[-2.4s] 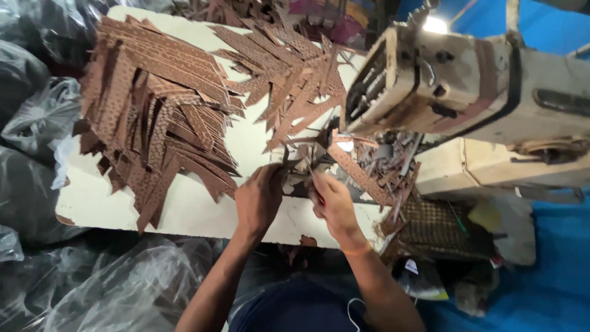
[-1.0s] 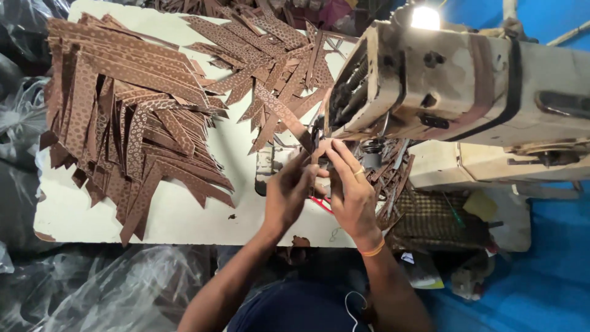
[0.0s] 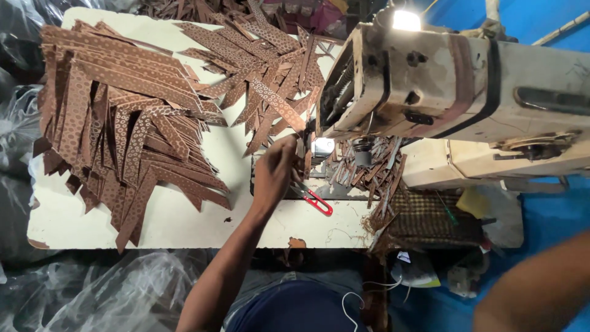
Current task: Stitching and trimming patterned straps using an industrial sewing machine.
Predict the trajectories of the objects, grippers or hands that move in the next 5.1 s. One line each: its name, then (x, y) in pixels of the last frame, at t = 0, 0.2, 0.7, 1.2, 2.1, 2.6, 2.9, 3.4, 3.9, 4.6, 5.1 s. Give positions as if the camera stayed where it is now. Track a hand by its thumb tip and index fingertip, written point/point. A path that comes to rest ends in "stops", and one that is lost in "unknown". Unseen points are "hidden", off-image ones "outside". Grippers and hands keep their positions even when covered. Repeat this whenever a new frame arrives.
red thread snips: (314, 200) (314, 200) (314, 200) (314, 200) (319, 217) (301, 231) (319, 220) (310, 225) (332, 205) (342, 225) (342, 225)
brown patterned V-shaped strap: (293, 120) (294, 118) (283, 127) (276, 134) stops
thin brown strip: hidden hidden hidden (329, 191) (308, 205) (310, 205) (309, 208) (307, 203) (299, 202) (310, 219) (300, 216)
left hand: (294, 142)/(301, 145) (295, 124)/(299, 141) (274, 138)/(284, 147) (319, 190)/(322, 188) (291, 242)/(294, 214) (283, 244)/(288, 223) (282, 244)/(287, 223) (282, 244)/(287, 223) (272, 244)/(280, 227) (180, 209)/(161, 202) (214, 234)/(211, 233)
right hand: (570, 184)/(559, 180) (568, 192)/(555, 187) (344, 148)/(348, 145) (331, 201)/(333, 196) (319, 223)/(324, 222) (313, 230)/(314, 228) (319, 226)/(321, 224) (320, 227)/(321, 226) (331, 210)/(335, 208) (309, 219)/(300, 214) (304, 227)/(299, 221)

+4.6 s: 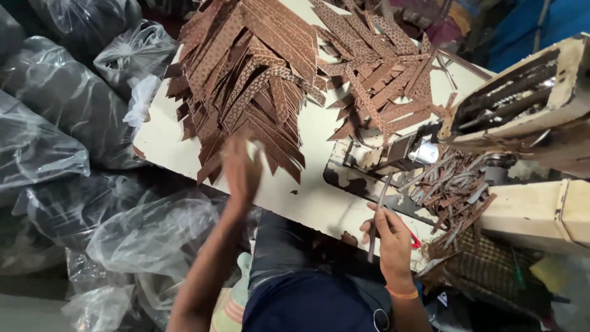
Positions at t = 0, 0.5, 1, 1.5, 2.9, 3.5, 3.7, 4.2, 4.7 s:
thin brown strip: (377, 214) (367, 207) (377, 197) (373, 200) (382, 222) (382, 210) (386, 199) (392, 177) (390, 172)
brown patterned V-shaped strap: hidden (296, 180) (389, 240) (388, 223) (388, 260) (387, 242) (394, 234) (417, 173) (420, 164)
left hand: (262, 156)/(251, 143) (301, 186)/(296, 185) (371, 212)/(374, 211) (366, 212)/(369, 208) (372, 241)/(367, 230) (375, 229)/(371, 222) (377, 216)/(367, 195) (405, 157)/(394, 143) (400, 151)/(394, 141)
right hand: (378, 214)/(368, 206) (369, 219)/(363, 213) (378, 224)/(370, 213) (383, 235)/(377, 223) (388, 219)/(398, 212) (388, 221)/(395, 209) (381, 231)/(397, 211) (412, 167)/(424, 148) (411, 160)/(424, 142)

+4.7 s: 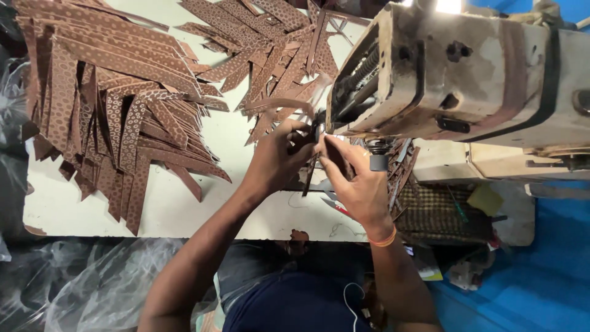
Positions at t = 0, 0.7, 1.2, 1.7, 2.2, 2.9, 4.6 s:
red thread snips: (339, 207) (339, 207) (345, 210) (333, 225) (308, 203) (322, 200) (322, 200)
thin brown strip: (309, 175) (320, 175) (292, 133) (263, 152) (251, 174) hidden (319, 69)
brown patterned V-shaped strap: (336, 159) (341, 154) (339, 158) (339, 158) (339, 158) (326, 139) (303, 82)
left hand: (315, 146)/(308, 134) (314, 149)/(318, 129) (310, 159)/(301, 136) (266, 170)/(265, 168) (254, 196)/(249, 190) (310, 151)/(319, 149) (310, 90)/(314, 106)
right hand: (322, 160)/(329, 137) (338, 150)/(345, 139) (344, 216)/(352, 200) (341, 210)/(330, 217) (309, 182)/(296, 197) (338, 187)/(342, 164) unknown

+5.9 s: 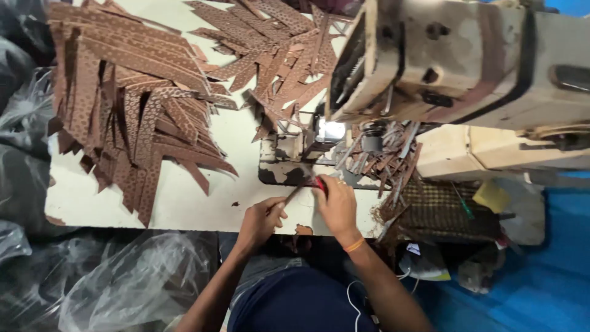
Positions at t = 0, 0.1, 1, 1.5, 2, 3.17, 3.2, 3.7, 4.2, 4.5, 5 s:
red thread snips: (317, 183) (331, 181) (315, 202) (301, 216) (334, 195) (341, 202) stops
thin brown strip: (291, 196) (297, 194) (306, 193) (310, 190) (295, 191) (307, 195) (307, 195) (302, 197) (321, 203) (322, 205) (322, 208)
brown patterned V-shaped strap: hidden hidden hidden hidden hidden (332, 225) (334, 226) (321, 208) (332, 232) (336, 238) (337, 244)
left hand: (281, 204)/(285, 200) (283, 208)/(285, 204) (284, 212)/(289, 209) (285, 212)/(290, 209) (279, 216)/(282, 210) (303, 216)/(305, 206) (303, 216)/(304, 203) (298, 203)/(301, 196) (317, 228)/(323, 224) (318, 230)/(321, 223) (319, 231)/(315, 227)
right hand: (317, 188)/(323, 178) (328, 188)/(333, 182) (318, 213)/(321, 213) (318, 215)/(323, 215) (336, 199)/(343, 189) (314, 212)/(304, 209) (313, 214)/(304, 210) (313, 231)/(310, 222) (324, 215)/(324, 209) (323, 213)/(323, 207) (324, 204)/(336, 193)

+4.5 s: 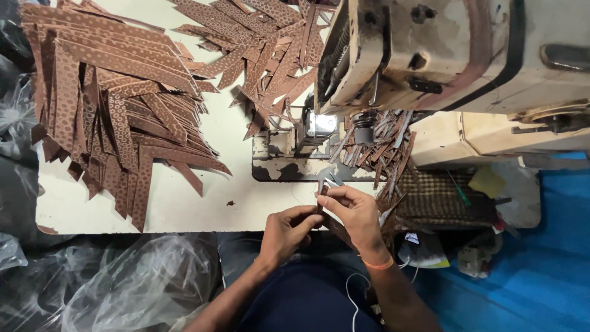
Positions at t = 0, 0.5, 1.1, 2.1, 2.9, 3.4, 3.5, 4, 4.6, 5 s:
red thread snips: (334, 180) (334, 180) (334, 180) (334, 180) (334, 180) (334, 180) (334, 180) (334, 180) (342, 200) (316, 205)
thin brown strip: (321, 194) (321, 196) (310, 196) (245, 107) (243, 110) (264, 101) (267, 102) (276, 137) (260, 170) (260, 170)
brown patterned V-shaped strap: (336, 226) (337, 232) (329, 206) (315, 127) (299, 119) (326, 111) (325, 113) (291, 153) (276, 155) (276, 155)
left hand: (318, 219)/(320, 212) (319, 219)/(314, 216) (308, 195)/(301, 188) (302, 128)/(296, 111) (296, 125)/(302, 118) (300, 118)/(303, 108) (300, 117)/(302, 107) (277, 165)/(278, 160) (255, 122)/(267, 125) (258, 129)/(259, 123)
right hand: (322, 201)/(321, 195) (323, 192)/(334, 181) (315, 207)/(320, 187) (311, 132)/(313, 114) (356, 166)/(358, 159) (516, 228)/(512, 219) (571, 228)/(566, 218) (412, 181)/(413, 173) (345, 198)/(350, 191) (315, 204)/(317, 194)

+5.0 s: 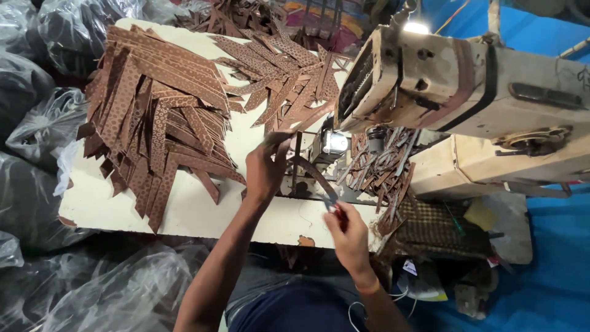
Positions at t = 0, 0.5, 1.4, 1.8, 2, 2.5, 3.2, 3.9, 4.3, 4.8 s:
red thread snips: (336, 211) (301, 170) (340, 215) (348, 217) (318, 193) (310, 185) (342, 219) stops
brown patterned V-shaped strap: (288, 131) (283, 134) (287, 133) (280, 111) (286, 124) (269, 94) (274, 77) stops
left hand: (288, 144)/(289, 139) (276, 144)/(278, 129) (290, 136)/(280, 160) (284, 123)/(281, 123) (274, 129)/(274, 117) (272, 104)/(273, 115) (290, 205)/(290, 199) (293, 203)/(292, 201) stops
right hand: (331, 214)/(332, 207) (298, 175)/(302, 166) (334, 217)/(341, 210) (338, 217)/(345, 210) (309, 199)/(319, 188) (305, 191)/(313, 183) (349, 142)/(346, 151) (351, 139)/(357, 143) (348, 139)/(355, 146) (355, 141)/(363, 150)

